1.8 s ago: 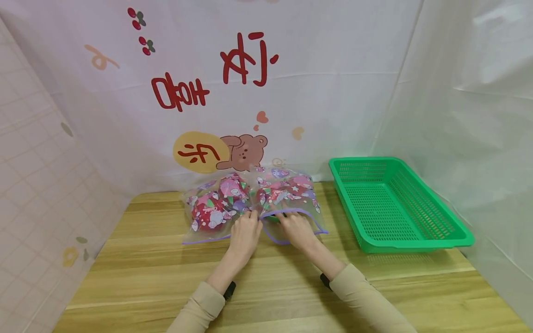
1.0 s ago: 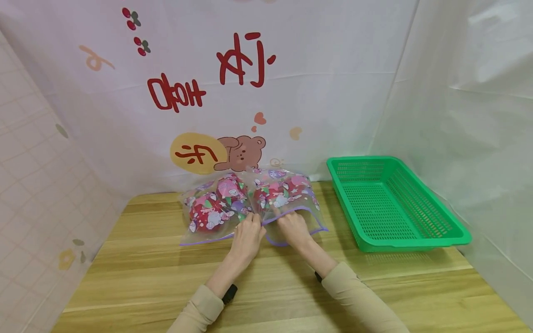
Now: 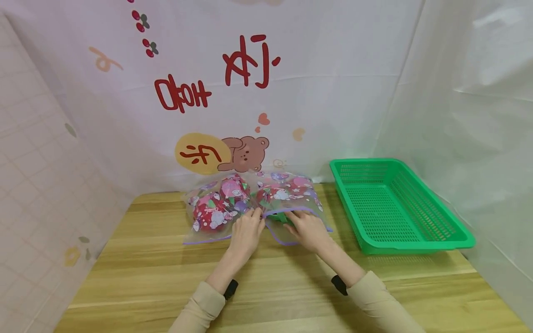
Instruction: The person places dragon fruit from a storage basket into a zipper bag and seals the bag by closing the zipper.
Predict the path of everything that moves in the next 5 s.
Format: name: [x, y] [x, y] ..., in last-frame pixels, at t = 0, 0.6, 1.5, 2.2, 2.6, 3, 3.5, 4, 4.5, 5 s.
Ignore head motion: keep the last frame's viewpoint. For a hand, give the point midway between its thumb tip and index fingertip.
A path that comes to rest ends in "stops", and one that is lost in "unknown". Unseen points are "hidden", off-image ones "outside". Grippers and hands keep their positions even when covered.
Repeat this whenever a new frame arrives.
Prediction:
printed zipper bag: [288, 202] [288, 204] [290, 203] [292, 194] [294, 194] [294, 190] [291, 178] [288, 181] [288, 195] [287, 204]
left hand: [263, 220] [263, 222] [257, 216] [250, 196] [247, 186] [247, 175] [246, 152] [242, 163] [241, 189] [248, 207]
right hand: [284, 221] [317, 228] [330, 206] [344, 180] [351, 169] [350, 162] [346, 146] [337, 154] [336, 174] [329, 194]

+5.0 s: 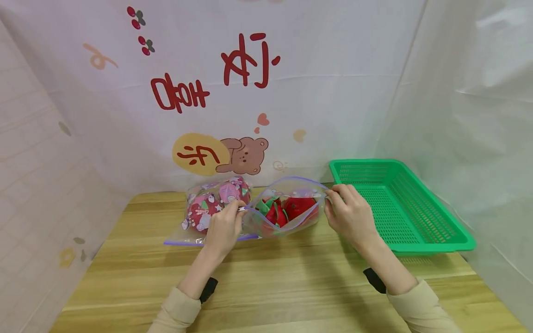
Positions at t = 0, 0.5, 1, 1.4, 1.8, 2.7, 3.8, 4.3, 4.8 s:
printed zipper bag: [287, 207] [294, 204] [295, 218] [300, 224] [301, 225] [299, 221] [297, 218] stops
red dragon fruit with green leaves: [272, 212] [272, 219] [273, 226] [278, 221] [277, 219] [276, 217] stops
left hand: [247, 210] [254, 215] [254, 240] [272, 244] [271, 241] [276, 241] [267, 243] [264, 250] [266, 243]
right hand: [330, 197] [278, 216] [280, 234] [294, 243] [295, 244] [284, 243] [289, 235] [280, 238] [278, 238]

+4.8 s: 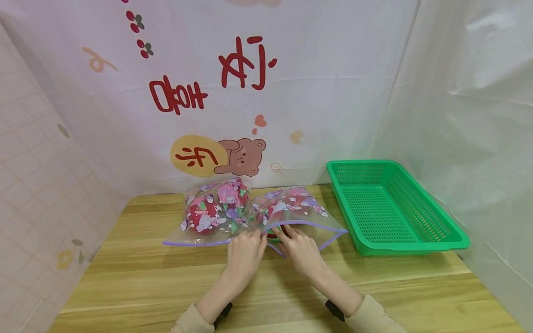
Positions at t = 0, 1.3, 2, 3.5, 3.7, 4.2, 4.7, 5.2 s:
right hand: [276, 238] [270, 233] [269, 227] [317, 234] [328, 228] [327, 228] [288, 240] [274, 232]

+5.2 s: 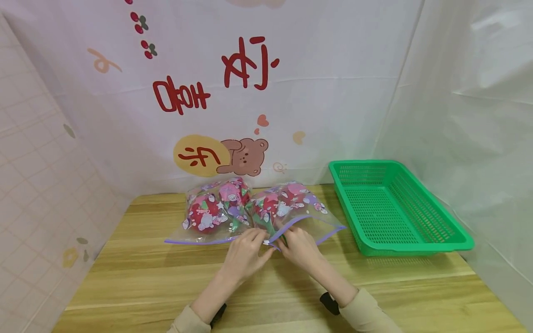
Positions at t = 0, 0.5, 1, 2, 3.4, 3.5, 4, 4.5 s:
left hand: [271, 245] [271, 242] [266, 243] [275, 245] [263, 238] [262, 236] [256, 218] [243, 204]
right hand: [276, 231] [276, 236] [281, 233] [273, 222] [333, 231] [336, 229] [352, 207] [344, 194]

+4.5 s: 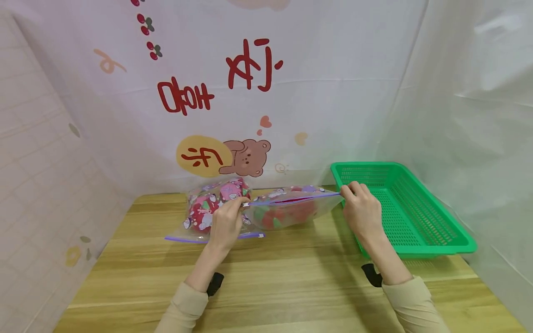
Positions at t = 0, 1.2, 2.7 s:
printed zipper bag: [291, 206] [302, 216] [281, 212]
left hand: [246, 204] [254, 211] [230, 207]
right hand: [346, 195] [255, 210] [312, 204]

